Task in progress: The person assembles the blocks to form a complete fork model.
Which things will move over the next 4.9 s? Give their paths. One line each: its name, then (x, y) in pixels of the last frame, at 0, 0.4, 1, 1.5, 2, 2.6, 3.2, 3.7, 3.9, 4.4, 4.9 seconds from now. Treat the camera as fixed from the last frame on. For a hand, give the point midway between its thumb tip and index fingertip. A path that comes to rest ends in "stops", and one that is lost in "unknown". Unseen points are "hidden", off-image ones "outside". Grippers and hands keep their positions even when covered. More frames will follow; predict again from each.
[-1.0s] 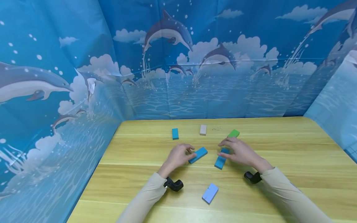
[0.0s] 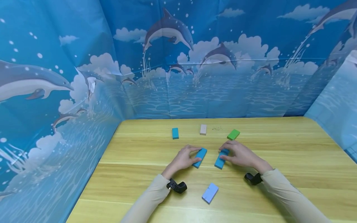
long blue block: (221, 159) (221, 159) (221, 159) (221, 159) (222, 158) (222, 155) (221, 151) (218, 147) (217, 144) (210, 142) (205, 142)
right hand: (225, 154) (226, 154) (227, 154) (227, 155) (228, 155) (231, 153) (232, 152) (228, 147) (227, 145) (220, 142) (214, 142)

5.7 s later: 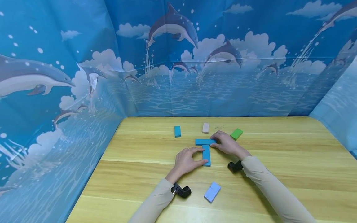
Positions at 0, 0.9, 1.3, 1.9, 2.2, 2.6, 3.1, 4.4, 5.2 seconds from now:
lavender block: (212, 192) (212, 192) (212, 192) (212, 192) (212, 192) (212, 192) (212, 192) (213, 189) (212, 184)
right hand: (215, 142) (216, 143) (216, 143) (216, 143) (216, 144) (218, 144) (222, 160) (220, 186) (217, 179)

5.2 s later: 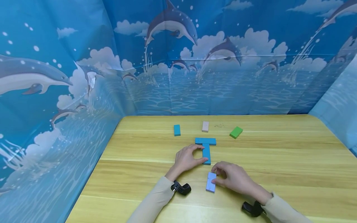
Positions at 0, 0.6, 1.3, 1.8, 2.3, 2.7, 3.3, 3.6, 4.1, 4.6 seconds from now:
lavender block: (211, 182) (211, 182) (210, 175) (208, 173) stops
right hand: (217, 178) (218, 185) (217, 178) (215, 176) (214, 175) (214, 174) (214, 174) (214, 174) (215, 174) (221, 174)

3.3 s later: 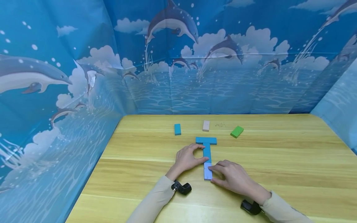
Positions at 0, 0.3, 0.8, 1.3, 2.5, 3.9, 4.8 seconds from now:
green block: (237, 132) (237, 132) (237, 132) (237, 132) (237, 132) (238, 132) (226, 130)
left hand: (212, 153) (212, 153) (212, 153) (213, 153) (215, 163) stops
right hand: (215, 174) (215, 174) (216, 174) (222, 174) (223, 173) (245, 129) (231, 128)

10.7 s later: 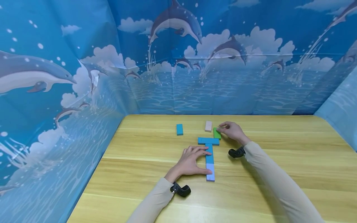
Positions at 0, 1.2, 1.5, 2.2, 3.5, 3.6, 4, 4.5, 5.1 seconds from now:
right hand: (224, 127) (215, 123) (215, 124) (215, 127) (215, 130) stops

